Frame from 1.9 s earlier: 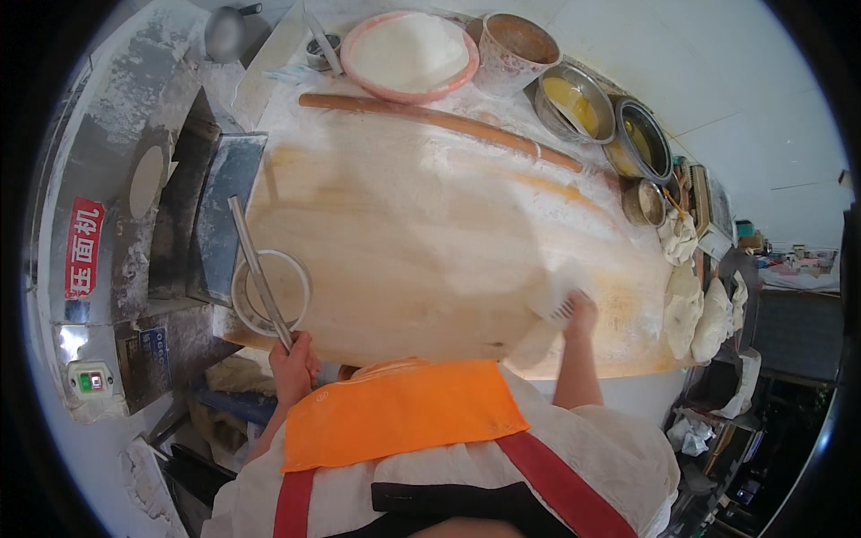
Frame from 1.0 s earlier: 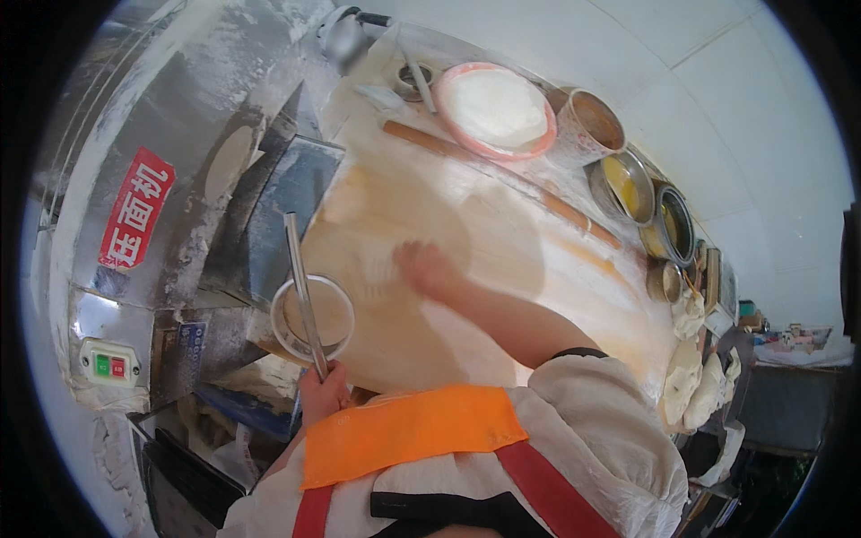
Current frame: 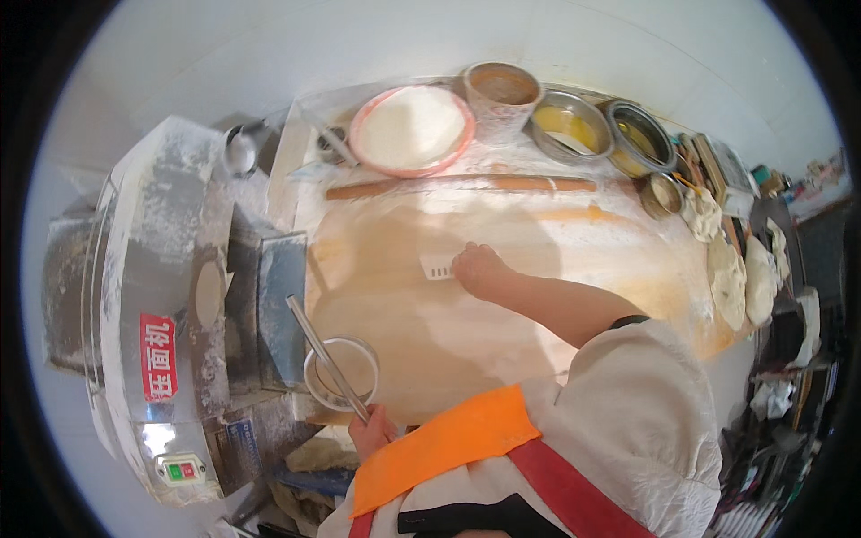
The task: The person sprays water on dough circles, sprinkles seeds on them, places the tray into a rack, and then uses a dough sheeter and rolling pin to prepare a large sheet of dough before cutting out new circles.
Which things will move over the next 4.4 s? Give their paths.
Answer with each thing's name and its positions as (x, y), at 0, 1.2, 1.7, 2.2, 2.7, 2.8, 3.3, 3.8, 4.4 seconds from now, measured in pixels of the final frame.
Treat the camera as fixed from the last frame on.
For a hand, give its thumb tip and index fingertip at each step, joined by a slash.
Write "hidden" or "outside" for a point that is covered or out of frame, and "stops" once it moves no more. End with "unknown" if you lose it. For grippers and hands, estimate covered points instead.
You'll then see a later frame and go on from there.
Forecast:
small round sieve with long metal handle: (340, 373) (677, 243) (690, 233) stops
white slotted plastic dough scraper: (441, 260) (698, 396) (730, 380) (724, 337) (722, 296) stops
large piece of pale dough: (727, 280) (727, 280) (727, 280) (719, 288) (732, 314) (725, 317) (555, 327) (503, 336) (445, 321)
left hand: (379, 407)/(378, 411) (676, 267)/(672, 273) (707, 289)/(705, 256) (727, 282)/(720, 259) (752, 323)/(750, 309) (754, 322)/(753, 309) (533, 451)/(490, 450) (437, 471)/(407, 460) (414, 297)/(377, 274)
right hand: (470, 255)/(471, 255) (699, 407)/(698, 405) (731, 383)/(728, 383) (729, 340)/(726, 338) (731, 302)/(731, 289) (729, 296)/(737, 278) (638, 352)/(636, 321) (517, 317)/(523, 273) (469, 300)/(471, 269)

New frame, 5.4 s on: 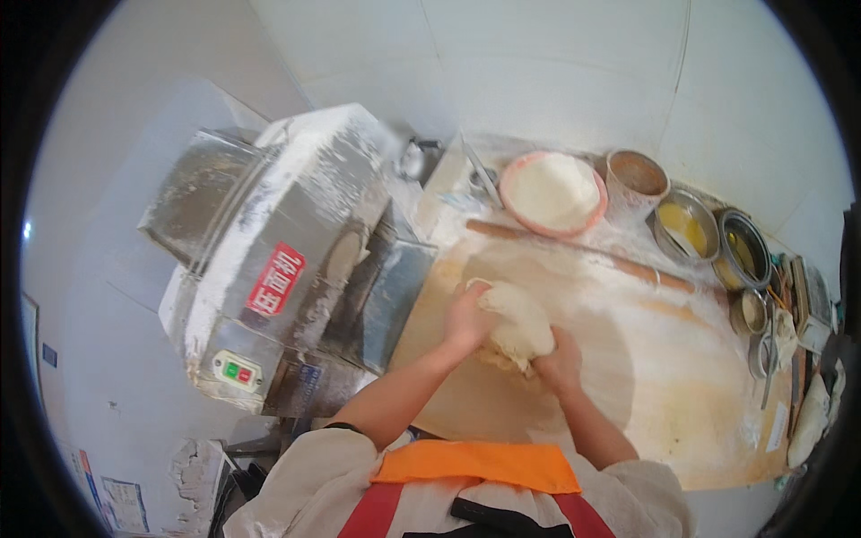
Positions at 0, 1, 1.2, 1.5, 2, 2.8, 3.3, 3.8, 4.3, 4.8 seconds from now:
large piece of pale dough: (513, 324) (208, 211) (217, 212) (225, 201) (232, 191) (238, 187) (238, 180) (359, 287) (376, 296) (398, 330)
left hand: (490, 315)/(484, 288) (194, 228)/(186, 199) (192, 226)/(186, 199) (222, 217)/(210, 183) (226, 211)/(213, 177) (229, 212)/(221, 176) (234, 217)/(229, 185) (237, 216)/(233, 186) (186, 227)/(183, 199) (445, 378)/(427, 337)
right hand: (526, 355)/(545, 327) (377, 189)/(382, 165) (433, 153)/(437, 136) (437, 146)/(439, 146) (256, 393)/(234, 372) (248, 394)/(232, 382) (330, 293)/(341, 265) (368, 280)/(379, 276) (402, 302)/(412, 291) (483, 341)/(484, 334)

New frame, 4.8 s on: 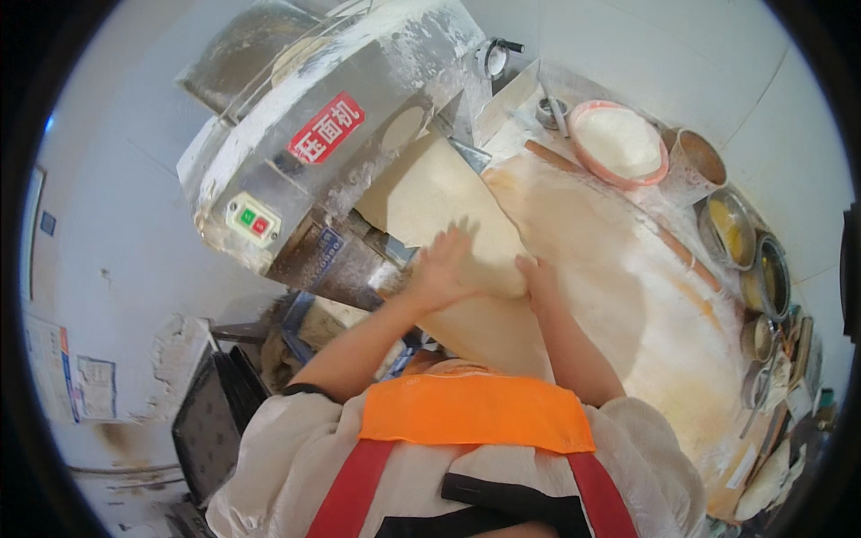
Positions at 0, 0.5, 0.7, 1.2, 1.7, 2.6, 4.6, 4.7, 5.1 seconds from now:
large piece of pale dough: (447, 215) (482, 243) (461, 219) (473, 225) (471, 214) (468, 204) (534, 269) (534, 269) (526, 272)
left hand: (476, 283)/(471, 235) (536, 307)/(536, 303) (450, 230)/(440, 224) (492, 313)/(487, 302) (417, 230)/(414, 226) (456, 267)/(458, 265) (516, 290)/(499, 243) (517, 289)/(500, 241) (497, 245)/(482, 229)
right hand: (519, 260)/(520, 255) (609, 288)/(601, 271) (546, 213)/(560, 205) (564, 271)/(572, 258) (552, 193)/(572, 183) (580, 182)/(590, 163) (620, 194)/(629, 178) (616, 178)/(625, 164) (570, 220)/(572, 213)

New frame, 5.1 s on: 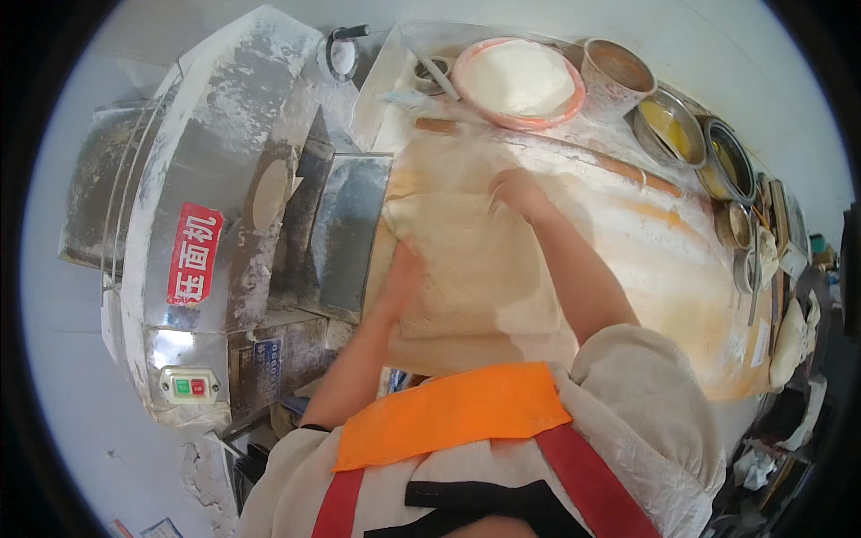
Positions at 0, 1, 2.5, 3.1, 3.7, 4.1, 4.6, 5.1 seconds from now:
large piece of pale dough: (471, 266) (272, 147) (121, 171) (126, 152) (308, 222) (340, 219) (386, 243) (412, 259)
left hand: (428, 254)/(406, 237) (158, 49)/(157, 66) (153, 193)/(163, 172) (140, 183)/(154, 173) (93, 191)/(89, 177) (224, 286)/(225, 257) (463, 319)/(458, 316) (521, 315)/(522, 318)
right hand: (495, 186)/(494, 176) (560, 32)/(517, 9) (380, 235)/(387, 225) (322, 206)/(321, 197) (325, 211)/(336, 203) (389, 216)/(395, 213) (510, 255)/(506, 249) (586, 202)/(574, 190)

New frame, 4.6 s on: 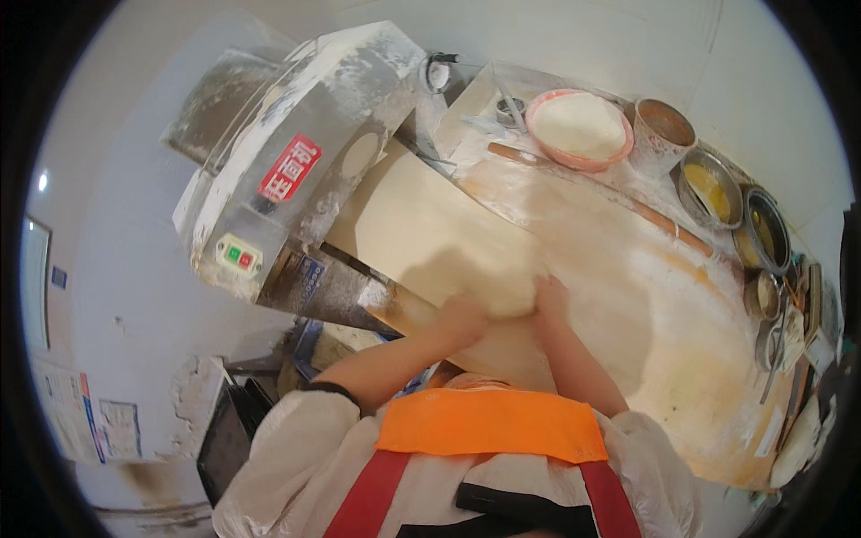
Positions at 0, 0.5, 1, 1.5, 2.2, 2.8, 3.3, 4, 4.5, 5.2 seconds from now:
large piece of pale dough: (437, 235) (450, 241) (422, 228) (452, 236) (440, 226) (473, 236) (517, 269) (524, 273) (512, 268) (518, 254)
left hand: (483, 318)/(480, 315) (528, 308)/(530, 315) (442, 303)/(428, 271) (498, 310)/(496, 310) (437, 305)/(435, 290) (388, 240)/(393, 240) (467, 236)/(458, 221) (485, 280)/(480, 242) (477, 246)/(472, 229) (482, 221)/(467, 201)
right hand: (542, 277)/(541, 274) (602, 220)/(596, 211) (482, 220)/(499, 201) (591, 212)/(604, 195) (526, 225)/(537, 207) (531, 182)/(543, 169) (572, 307)/(585, 313) (582, 152)/(587, 140) (571, 238)/(580, 224) (586, 259)/(584, 262)

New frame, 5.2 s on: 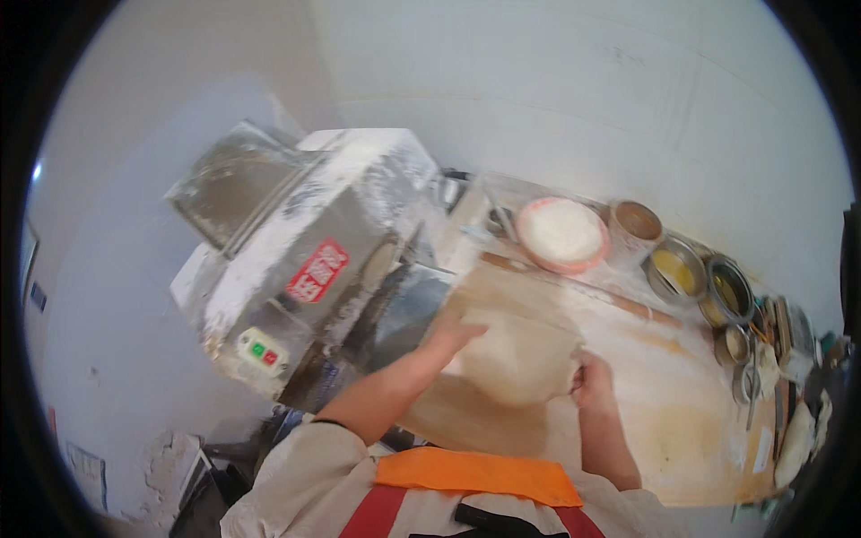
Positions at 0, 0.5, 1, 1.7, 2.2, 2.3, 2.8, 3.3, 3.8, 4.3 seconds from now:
large piece of pale dough: (518, 355) (229, 123) (238, 193) (261, 190) (267, 185) (271, 181) (388, 297) (406, 310) (436, 334) (476, 347)
left hand: (487, 328)/(470, 309) (188, 42)/(174, 31) (257, 225)/(254, 185) (259, 220)/(252, 178) (254, 218)/(263, 180) (253, 211)/(263, 178) (257, 210)/(265, 187) (311, 280)/(315, 242) (465, 405)/(460, 397) (550, 417)/(543, 418)
right hand: (578, 353)/(577, 356) (308, 68)/(307, 60) (391, 232)/(389, 228) (436, 336)/(442, 336) (405, 310)/(406, 307) (402, 303)/(401, 301) (387, 300)/(397, 296) (433, 324)/(444, 323) (502, 368)/(506, 364) (599, 351)/(597, 346)

